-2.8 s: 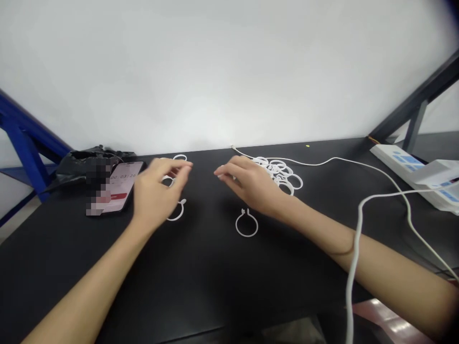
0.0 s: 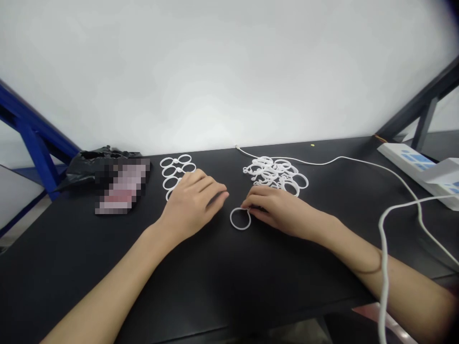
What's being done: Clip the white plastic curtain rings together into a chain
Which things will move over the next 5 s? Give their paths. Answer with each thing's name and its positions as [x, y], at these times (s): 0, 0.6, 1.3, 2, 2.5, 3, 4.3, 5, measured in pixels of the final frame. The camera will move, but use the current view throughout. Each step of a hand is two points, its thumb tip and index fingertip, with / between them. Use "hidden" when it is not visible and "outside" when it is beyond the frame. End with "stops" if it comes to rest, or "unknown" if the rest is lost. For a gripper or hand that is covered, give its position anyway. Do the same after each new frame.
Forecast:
white plastic curtain ring: [240, 219] [236, 191] [235, 194] [230, 196] [212, 176] [204, 177] [191, 176] [191, 176]
left hand: [226, 193]/[226, 192] [235, 201]/[232, 189] [230, 186]/[230, 190] [240, 203]/[233, 196] [152, 149]/[169, 162] [159, 151]/[172, 164] [164, 154]/[174, 165] [187, 167]/[190, 176]
right hand: [251, 210]/[243, 211] [244, 194]/[246, 197] [250, 197]/[239, 191] [237, 185]/[236, 183] [206, 178]/[202, 177] [210, 182]/[213, 178] [211, 177]/[215, 172] [257, 163]/[255, 166]

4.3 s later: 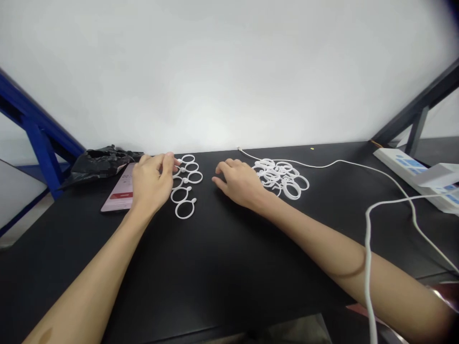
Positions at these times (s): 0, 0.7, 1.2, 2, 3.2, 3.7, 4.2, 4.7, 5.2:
white plastic curtain ring: hidden [260, 169] [241, 179] [236, 195] [223, 188] [201, 186] stops
left hand: [171, 154]/[180, 166] [193, 167]/[195, 177] [237, 195]/[234, 176] [239, 203]/[236, 190] [165, 153]/[172, 163] [169, 155]/[175, 165] stops
right hand: [215, 178]/[218, 173] [260, 165]/[258, 167] [245, 177]/[246, 183] [246, 191]/[239, 189] [225, 194]/[224, 195] [204, 190]/[205, 192] [202, 189]/[203, 193] [198, 192]/[201, 193] [198, 188]/[199, 190]

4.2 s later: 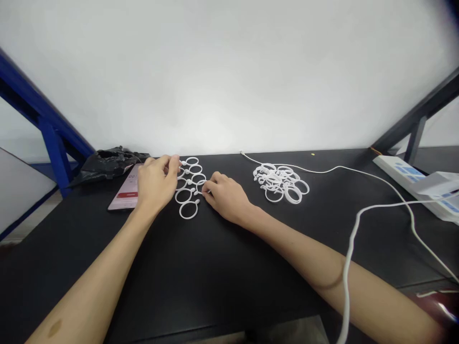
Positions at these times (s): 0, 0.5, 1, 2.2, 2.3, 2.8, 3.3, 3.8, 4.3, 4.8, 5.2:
white plastic curtain ring: hidden hidden hidden [264, 168] [262, 169] [244, 190] [240, 192] [239, 194] [239, 193] [245, 200] [230, 203]
left hand: [177, 157]/[182, 168] [177, 157]/[182, 168] [178, 158]/[182, 169] [200, 173]/[201, 180] [209, 177]/[210, 183] [233, 188]/[233, 189] [238, 197]/[237, 200] [241, 200]/[237, 203] [243, 200]/[241, 202] [177, 158]/[180, 162] [176, 159]/[178, 162]
right hand: [206, 191]/[206, 194] [202, 193]/[204, 195] [202, 189]/[203, 192] [265, 164]/[265, 168] [264, 164]/[263, 169] [249, 184]/[245, 190] [249, 188]/[241, 184] [247, 190]/[243, 191] [248, 183]/[245, 183] [240, 209]/[233, 200] [231, 210]/[228, 212]

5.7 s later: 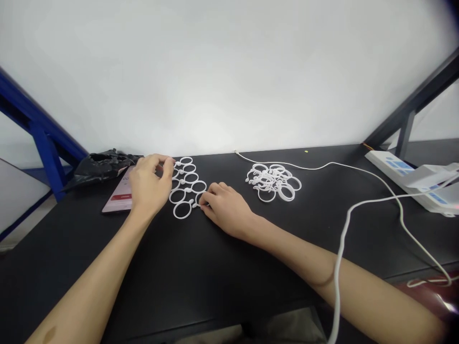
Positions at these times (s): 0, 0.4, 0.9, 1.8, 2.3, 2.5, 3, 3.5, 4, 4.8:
white plastic curtain ring: hidden hidden hidden [258, 177] [239, 179] [235, 185] [232, 190] [231, 193] [232, 197] [232, 197]
left hand: [171, 160]/[174, 166] [172, 161]/[174, 166] [173, 162]/[175, 167] [183, 166]/[184, 172] [224, 190]/[225, 178] [234, 197]/[230, 175] [232, 196]/[230, 183] [231, 191]/[229, 181] [237, 201]/[235, 189] [241, 206]/[232, 188]
right hand: [203, 205]/[204, 207] [200, 203]/[202, 205] [256, 179]/[257, 175] [261, 180]/[261, 183] [246, 186]/[245, 188] [240, 189]/[240, 193] [248, 192]/[241, 176] [243, 192]/[239, 190] [242, 191]/[237, 192] [242, 193]/[237, 194]

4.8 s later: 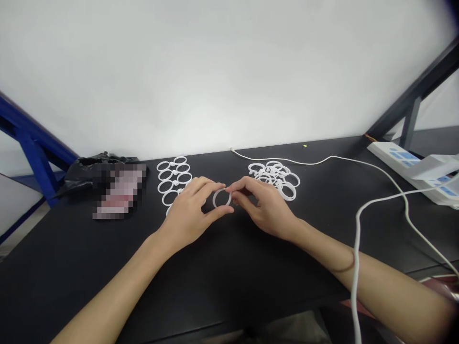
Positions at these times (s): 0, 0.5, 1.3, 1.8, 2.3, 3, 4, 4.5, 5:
white plastic curtain ring: [222, 199] [166, 166] [162, 169] stops
white plastic curtain ring: hidden hidden [257, 170] [224, 184] [221, 199] [218, 199] [163, 179] stops
left hand: [233, 207]/[225, 188] [175, 165]/[166, 161] [192, 178]/[192, 176] [216, 197]/[220, 178] [227, 207]/[228, 186] [222, 205]/[224, 187] [171, 182]/[163, 171] [166, 181]/[160, 170] [167, 173]/[165, 168]
right hand: [234, 193]/[228, 195] [250, 174]/[248, 167] [256, 172]/[256, 170] [238, 191]/[229, 188] [234, 189]/[235, 195] [233, 198]/[225, 194] [233, 197]/[228, 187] [250, 174]/[247, 168] [258, 183]/[256, 179]

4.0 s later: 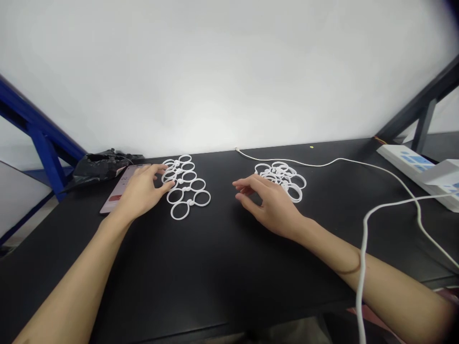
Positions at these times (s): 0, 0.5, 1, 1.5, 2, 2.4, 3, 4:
white plastic curtain ring: hidden hidden hidden [262, 178] [239, 197] [233, 201] [221, 204] [225, 200]
left hand: [176, 181]/[168, 169] [171, 179]/[165, 168] [173, 171]/[171, 166] [188, 178]/[189, 177] [240, 211]/[235, 186] [234, 212]/[235, 195] [211, 191]/[239, 214] [230, 206]/[229, 189]
right hand: [239, 197]/[234, 187] [257, 174]/[253, 169] [263, 184]/[261, 180] [262, 175]/[261, 177] [240, 188]/[242, 195] [240, 193]/[238, 186] [237, 202]/[232, 196] [239, 197]/[234, 197]

